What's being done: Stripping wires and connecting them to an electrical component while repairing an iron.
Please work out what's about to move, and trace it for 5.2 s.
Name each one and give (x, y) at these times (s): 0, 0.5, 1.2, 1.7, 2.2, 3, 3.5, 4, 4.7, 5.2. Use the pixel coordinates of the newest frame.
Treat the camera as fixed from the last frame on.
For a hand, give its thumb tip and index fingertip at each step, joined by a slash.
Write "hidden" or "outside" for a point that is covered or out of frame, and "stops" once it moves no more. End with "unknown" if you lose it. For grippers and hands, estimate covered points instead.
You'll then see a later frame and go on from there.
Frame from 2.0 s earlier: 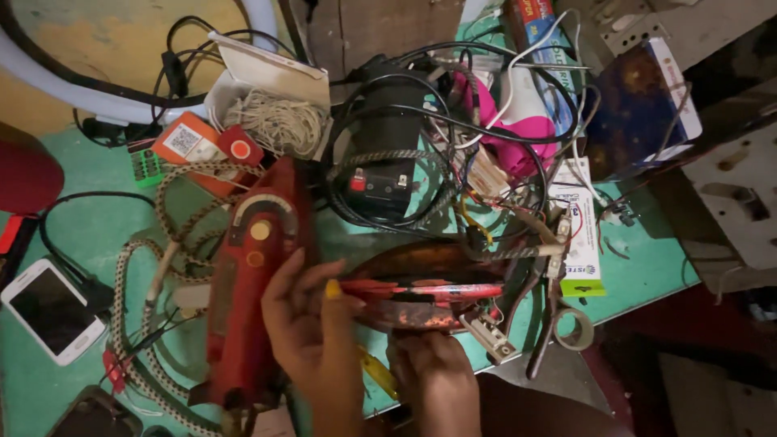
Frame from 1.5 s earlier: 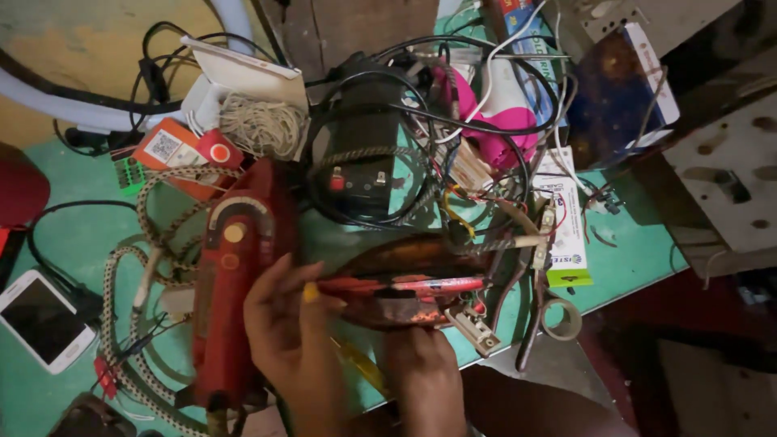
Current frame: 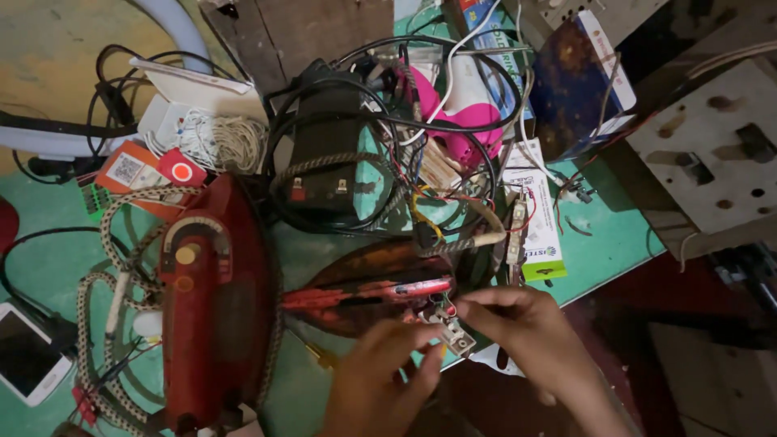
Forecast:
small white electrical switch: (450, 331) (455, 333) (447, 329) (459, 326) (461, 326) (468, 325) (469, 322) (473, 318) (463, 321) (467, 320)
left hand: (436, 357)/(437, 325) (445, 322)/(441, 300) (423, 353)/(424, 343) (447, 342)/(450, 334) (452, 354)/(442, 341) (460, 350)/(451, 335) (460, 342)/(455, 334) (464, 348)/(456, 333) (452, 349)/(448, 322) (458, 334)/(458, 321)
right hand: (467, 308)/(463, 307) (460, 299)/(457, 304) (459, 307)/(453, 303) (454, 303)/(450, 300) (453, 299)/(446, 305) (453, 298)/(448, 307) (460, 299)/(456, 305) (471, 293)/(457, 296) (457, 297)/(452, 302) (458, 301)/(454, 302)

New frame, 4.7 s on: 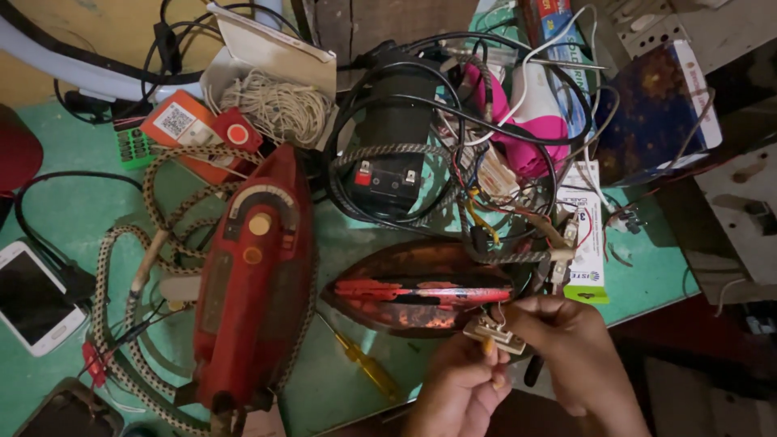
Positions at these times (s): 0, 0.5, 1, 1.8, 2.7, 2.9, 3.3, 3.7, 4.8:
small white electrical switch: (495, 335) (497, 335) (500, 326) (492, 323) (496, 319) (501, 319) (503, 325) (491, 324) (494, 319)
left hand: (498, 364)/(496, 336) (500, 349)/(500, 335) (504, 340)/(501, 325) (501, 337)/(496, 321) (476, 339)/(479, 322) (465, 333)/(464, 305) (486, 341)/(475, 321) (480, 335)/(484, 339) (480, 325)/(487, 328)
right hand: (510, 313)/(500, 316) (510, 317)/(504, 317) (534, 312)/(517, 309) (511, 313)/(511, 313) (513, 343)/(515, 310) (516, 345)/(517, 310) (530, 323)/(514, 306) (503, 308)/(499, 307) (521, 304)/(512, 301)

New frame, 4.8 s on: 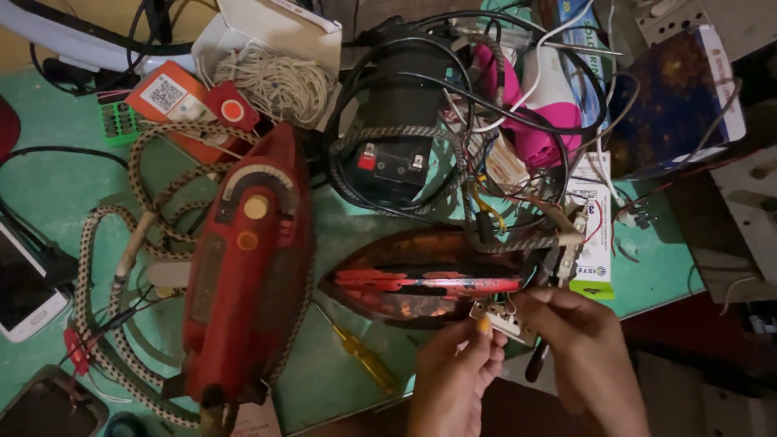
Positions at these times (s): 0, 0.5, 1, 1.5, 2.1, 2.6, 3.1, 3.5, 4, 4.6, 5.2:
small white electrical switch: (499, 322) (501, 322) (508, 323) (518, 323) (515, 323) (507, 325) (507, 330) (506, 332) (505, 333) (505, 336) (507, 339)
left hand: (485, 327)/(491, 330) (482, 333)/(485, 325) (486, 335)/(487, 329) (480, 324)/(487, 324) (481, 320)/(482, 306) (497, 361)/(481, 322) (487, 340)/(495, 337) (483, 343)/(489, 341) (489, 345)/(499, 340) (484, 349)/(497, 337) (488, 346)/(490, 335)
right hand: (529, 306)/(518, 303) (514, 307)/(511, 307) (519, 313)/(526, 315) (520, 355)/(523, 307) (515, 345)/(522, 302) (532, 311)/(520, 302) (518, 302)/(514, 303) (516, 307)/(509, 308) (517, 308)/(512, 310) (520, 314)/(514, 314) (518, 316)/(510, 316)

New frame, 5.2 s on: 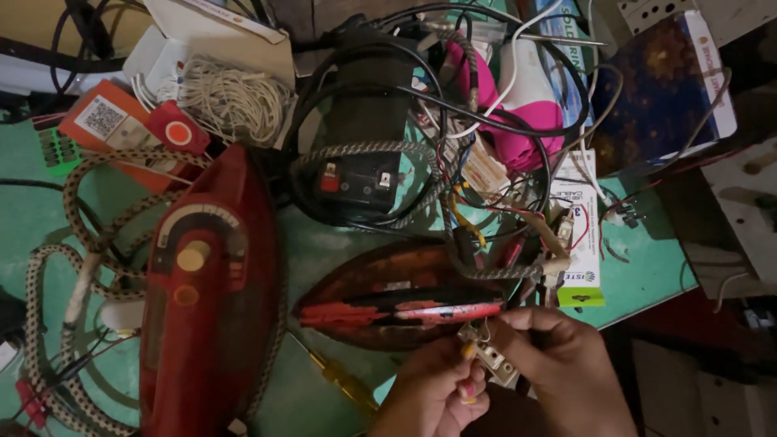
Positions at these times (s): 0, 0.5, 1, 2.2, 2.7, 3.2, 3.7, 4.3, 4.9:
small white electrical switch: (488, 354) (489, 354) (490, 356) (485, 343) (489, 342) (483, 338) (489, 339) (484, 337) (496, 336)
left hand: (469, 363)/(470, 350) (471, 372)/(471, 352) (472, 372)/(472, 350) (477, 368)/(472, 350) (488, 360)/(490, 367) (498, 372)/(492, 342) (490, 358)/(486, 357) (486, 374)/(485, 347) (457, 346)/(469, 343)
right hand: (498, 330)/(490, 329) (497, 328)/(488, 326) (499, 332)/(491, 324) (508, 333)/(507, 323) (498, 325)/(495, 324) (503, 322)/(504, 320) (504, 322)/(499, 319) (500, 325)/(494, 318) (512, 373)/(516, 318)

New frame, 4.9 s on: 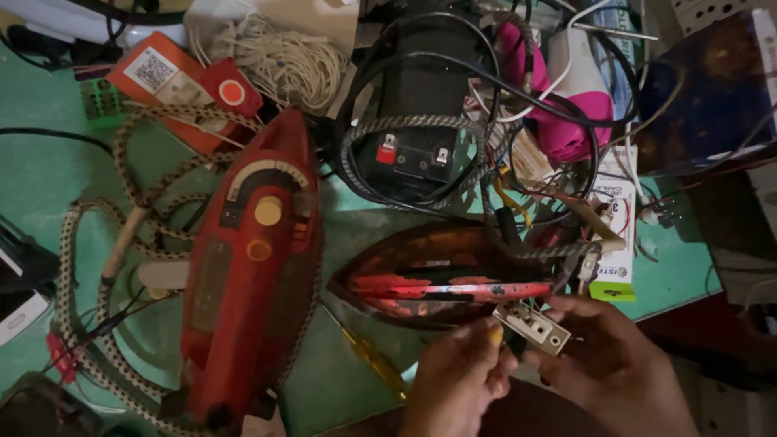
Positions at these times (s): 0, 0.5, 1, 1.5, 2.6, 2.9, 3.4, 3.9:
small white electrical switch: (532, 327) (543, 332) (542, 336) (533, 332) (520, 328) (521, 329) (510, 330) (514, 331)
left hand: (493, 335)/(504, 333) (517, 361)/(525, 314) (516, 348)/(527, 302) (502, 348)/(498, 313) (527, 344)/(525, 334) (528, 344)/(517, 320) (512, 345)/(503, 336) (513, 344)/(513, 343)
right hand: (547, 364)/(551, 310) (535, 353)/(546, 306) (529, 350)/(542, 309) (553, 365)/(548, 309) (541, 310)/(533, 308) (550, 316)/(541, 314) (536, 308)/(559, 296) (585, 307)/(595, 281)

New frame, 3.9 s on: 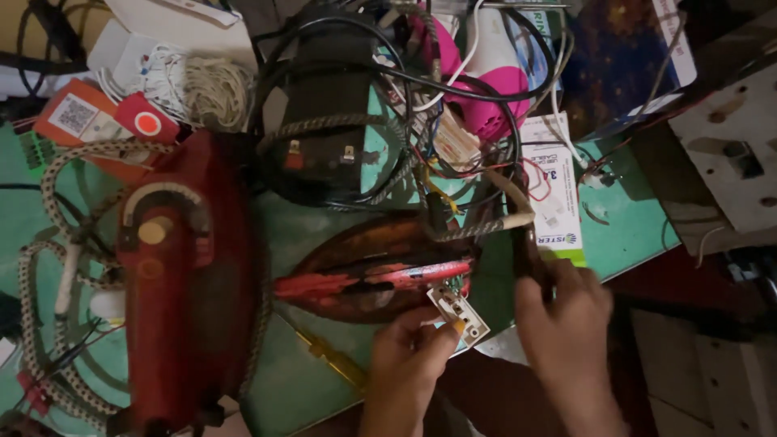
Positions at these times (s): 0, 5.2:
dark-handled pliers: (528, 252) (492, 347)
left hand: (456, 327)/(458, 325) (506, 371)/(510, 359)
right hand: (523, 281)/(534, 254) (487, 351)/(528, 362)

